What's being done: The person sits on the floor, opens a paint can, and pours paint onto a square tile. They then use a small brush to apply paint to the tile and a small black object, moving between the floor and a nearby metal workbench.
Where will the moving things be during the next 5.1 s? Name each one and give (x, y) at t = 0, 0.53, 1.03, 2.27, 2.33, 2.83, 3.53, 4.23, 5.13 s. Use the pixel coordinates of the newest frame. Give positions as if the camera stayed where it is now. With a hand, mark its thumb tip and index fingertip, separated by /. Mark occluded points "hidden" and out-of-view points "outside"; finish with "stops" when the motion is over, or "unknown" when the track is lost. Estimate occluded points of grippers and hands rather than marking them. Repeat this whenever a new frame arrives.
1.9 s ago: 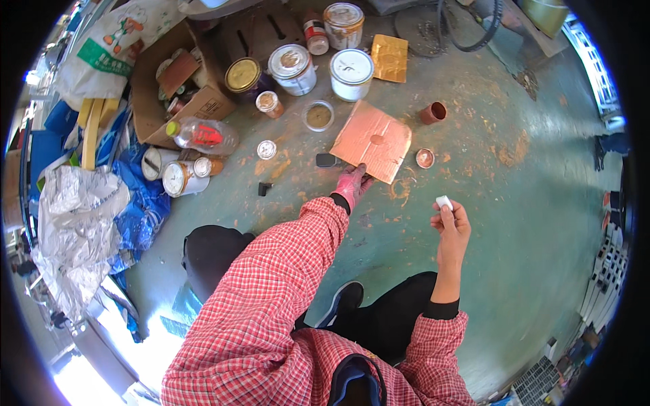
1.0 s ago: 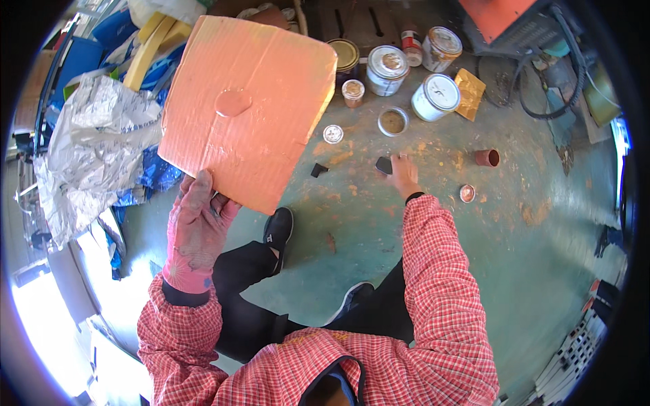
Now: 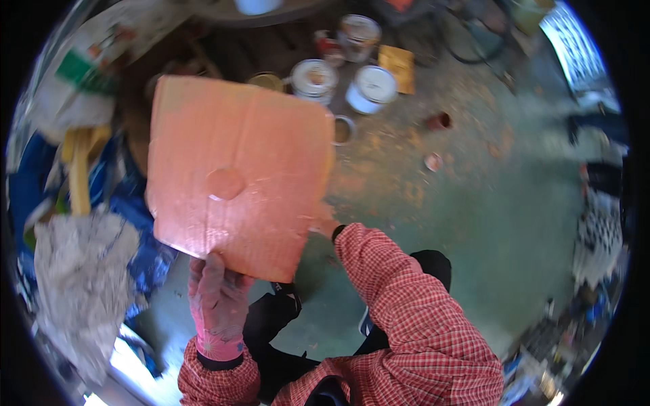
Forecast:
square copper-painted cardboard: (240, 178) (353, 197) hidden hidden hidden hidden outside outside (545, 378)
plain black plastic cap: (366, 238) (383, 291) outside outside outside outside outside outside outside
black fitting with ornamental pattern: (346, 257) (393, 294) outside hidden hidden outside outside outside outside
left hand: (211, 260)/(212, 242) (284, 286)/(284, 247) unknown
right hand: (293, 220)/(297, 212) (376, 300)/(381, 297) outside outside outside outside outside outside outside

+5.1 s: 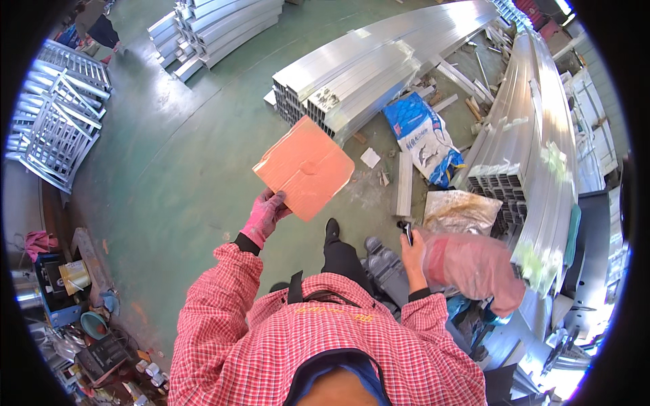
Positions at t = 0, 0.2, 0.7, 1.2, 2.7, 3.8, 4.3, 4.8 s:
square copper-painted cardboard: (305, 168) (315, 140) (330, 114) (329, 112) (330, 95) stops
small white sponge applicator: hidden hidden hidden hidden hidden (377, 69) (369, 68) (357, 70)
plain black plastic cap: (408, 233) (413, 173) (394, 94) (367, 87) (360, 85) (359, 69) stops
black fitting with ornamental pattern: (402, 224) (405, 166) (384, 92) (359, 88) (347, 80) (356, 75) (348, 101) (345, 119)
left hand: (282, 191)/(285, 185) (299, 159)/(299, 157) (319, 129)/(318, 132) (320, 127)/(315, 133) (352, 80)/(342, 78) (364, 79)/(346, 72) (352, 103)/(344, 101) (349, 119)/(344, 117)
right hand: (402, 234)/(409, 238) (408, 175)/(416, 177) (390, 99)/(395, 96) (371, 89)/(369, 83) (363, 91)/(363, 80) (377, 67)/(373, 67) (371, 65)/(366, 66) (360, 69)/(353, 70)

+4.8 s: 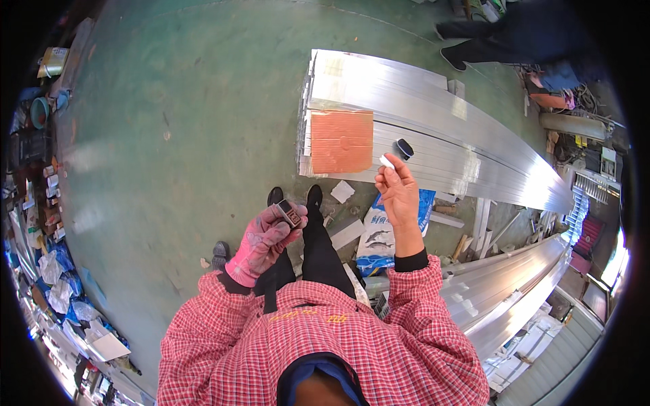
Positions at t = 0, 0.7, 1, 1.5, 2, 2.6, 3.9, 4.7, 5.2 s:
small white sponge applicator: (387, 162) (384, 154) (363, 150) (354, 151) (355, 150) (379, 149) (400, 280) (410, 280) (420, 279)
black fitting with ornamental pattern: (288, 213) (293, 209) (294, 207) (291, 199) (291, 202) (295, 206) (368, 273) (376, 279) (379, 273)
left hand: (285, 225)/(294, 205) (288, 221)/(296, 200) (288, 217)/(295, 200) (281, 204)/(294, 196) (282, 204)/(296, 198) (278, 201)/(304, 202) (342, 280)/(376, 263) (351, 285)/(385, 270) (352, 280)/(392, 263)
right hand: (390, 168)/(386, 156) (383, 154)/(385, 153) (365, 153)/(367, 148) (357, 153)/(360, 149) (356, 153)/(360, 149) (381, 155)/(386, 151) (406, 282)/(422, 289) (415, 281)/(433, 288) (421, 280)/(441, 288)

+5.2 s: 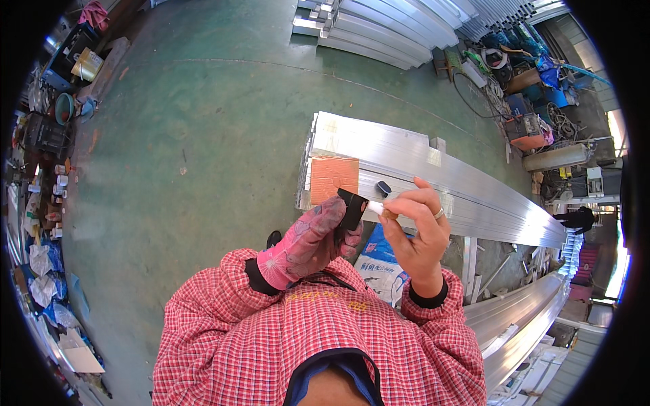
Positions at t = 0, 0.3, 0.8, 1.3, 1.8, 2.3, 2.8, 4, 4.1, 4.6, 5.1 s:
small white sponge applicator: (376, 207) (376, 210) (376, 211) (371, 218) (376, 219) (376, 219) (379, 220) (360, 174) (358, 174) (374, 167) (394, 202)
black fitting with ornamental pattern: (351, 207) (353, 208) (354, 213) (354, 216) (355, 219) (356, 218) (357, 217) (353, 225) (353, 225) (356, 213) (345, 206)
left hand: (335, 203)/(360, 208) (336, 202)/(362, 208) (336, 209)/(362, 211) (334, 213)/(362, 215) (338, 214)/(364, 219) (338, 214)/(364, 217) (338, 214)/(365, 215) (337, 212)/(368, 229) (337, 210)/(368, 229) (358, 224)/(352, 210) (328, 205)/(353, 208)
right hand: (379, 215)/(387, 206) (379, 218)/(387, 211) (380, 219)/(388, 212) (379, 226)/(386, 219) (382, 226)/(391, 221) (384, 226)/(391, 221) (384, 228)/(392, 223) (369, 175)/(363, 170) (368, 174)/(362, 171) (380, 171)/(381, 167) (395, 210)/(408, 199)

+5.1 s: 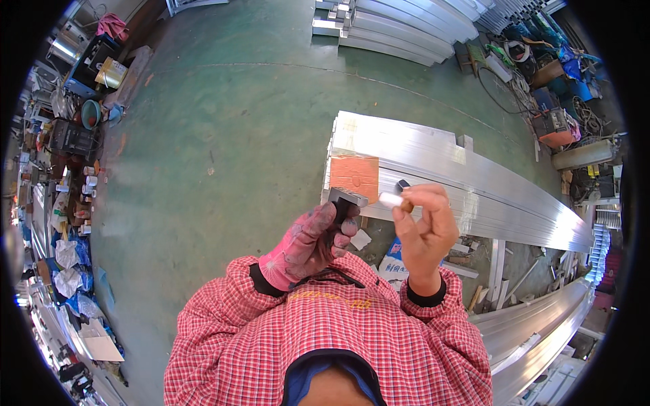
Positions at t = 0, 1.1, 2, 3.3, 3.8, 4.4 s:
small white sponge applicator: (391, 200) (373, 209) (370, 224) (373, 231) (370, 233) (375, 231)
black fitting with ornamental pattern: (345, 204) (348, 205) (345, 211) (340, 218) (338, 220) (338, 223)
left hand: (326, 203)/(355, 206) (326, 206)/(357, 214) (324, 222)/(350, 214) (321, 230)/(341, 218) (318, 233)/(340, 220) (316, 240)/(340, 224)
right hand: (394, 208)/(406, 196) (379, 217)/(388, 208) (378, 232)/(388, 224) (382, 239)/(389, 229) stops

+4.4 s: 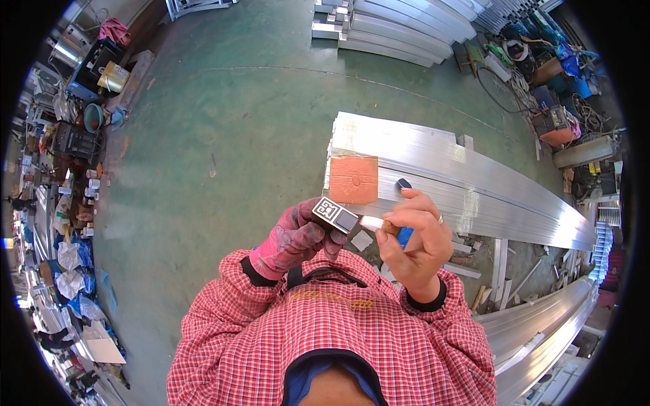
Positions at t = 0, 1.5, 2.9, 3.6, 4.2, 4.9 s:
small white sponge applicator: (372, 222) (363, 204) (364, 192) (381, 177) (328, 206) (350, 196)
black fitting with ornamental pattern: (335, 216) (324, 203) (305, 209) (306, 194) (304, 201) (328, 196)
left hand: (313, 231)/(338, 217) (300, 207)/(335, 208) (293, 208)/(315, 212) (293, 195)/(315, 201) (285, 199)/(319, 209) (306, 198)/(342, 204)
right hand: (379, 231)/(386, 220) (368, 212)/(379, 204) (365, 194)/(368, 190) (384, 183)/(387, 179) (338, 215)/(340, 205) (360, 207)/(364, 198)

